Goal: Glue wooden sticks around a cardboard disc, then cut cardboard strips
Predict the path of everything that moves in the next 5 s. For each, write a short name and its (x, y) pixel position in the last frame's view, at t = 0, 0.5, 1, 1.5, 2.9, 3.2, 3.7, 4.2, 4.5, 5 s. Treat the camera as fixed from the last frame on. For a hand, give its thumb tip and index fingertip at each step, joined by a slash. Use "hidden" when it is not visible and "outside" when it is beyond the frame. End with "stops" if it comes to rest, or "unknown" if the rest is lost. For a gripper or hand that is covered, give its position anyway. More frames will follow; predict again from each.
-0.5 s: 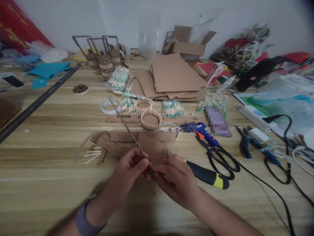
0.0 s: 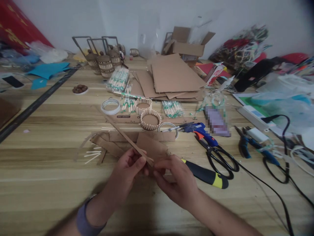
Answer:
long thin cardboard strip: (125, 136) (123, 144) (152, 139) (181, 137) (127, 130) (130, 130) (143, 144) (153, 129) (149, 125) (153, 128)
left hand: (150, 157)/(146, 155) (145, 155)/(144, 153) (128, 144)/(129, 143) (153, 163)/(155, 155) (152, 161)/(147, 161) (152, 162)/(149, 161) (154, 165)/(151, 172) (150, 174)/(155, 180) (150, 175)/(155, 179) (148, 178)/(152, 187)
right hand: (158, 169)/(156, 171) (157, 166)/(161, 169) (199, 125)/(198, 129) (173, 145)/(169, 146) (157, 170)/(153, 171) (156, 171)/(154, 173) (162, 167)/(159, 174) (157, 172)/(156, 177) (160, 174)/(157, 178) (169, 174)/(167, 179)

